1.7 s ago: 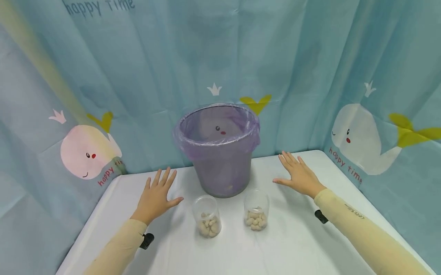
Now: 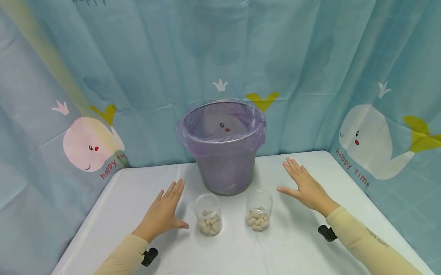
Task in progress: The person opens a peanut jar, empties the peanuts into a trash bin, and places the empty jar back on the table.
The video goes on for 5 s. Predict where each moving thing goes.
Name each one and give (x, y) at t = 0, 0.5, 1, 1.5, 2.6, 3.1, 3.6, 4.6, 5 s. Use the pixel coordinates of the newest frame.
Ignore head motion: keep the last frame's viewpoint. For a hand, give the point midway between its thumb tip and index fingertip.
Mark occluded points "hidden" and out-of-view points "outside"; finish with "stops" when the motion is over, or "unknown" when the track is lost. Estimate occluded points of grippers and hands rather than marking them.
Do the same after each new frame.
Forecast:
left hand: (181, 207) (182, 211) (184, 216) (190, 219) (196, 218) (202, 217) stops
right hand: (279, 177) (274, 181) (270, 186) (266, 189) (238, 202) (222, 207) (215, 208) (212, 211) (211, 211)

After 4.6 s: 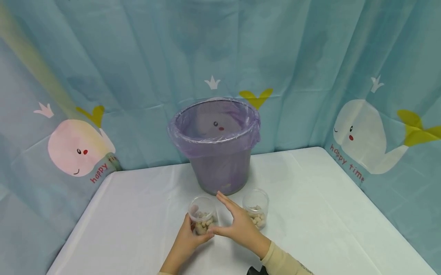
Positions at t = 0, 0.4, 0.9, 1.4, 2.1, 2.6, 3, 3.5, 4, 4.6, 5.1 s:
clear plastic peanut jar with lid: (203, 215) (203, 215) (204, 215) (209, 213) (215, 202) (223, 196) (226, 194) stops
left hand: (200, 221) (200, 221) (202, 222) (204, 222) (206, 208) (211, 202) (214, 199) (215, 198) (219, 200) stops
right hand: (207, 213) (207, 213) (205, 211) (210, 205) (223, 198) (228, 192) (231, 189) (234, 188) stops

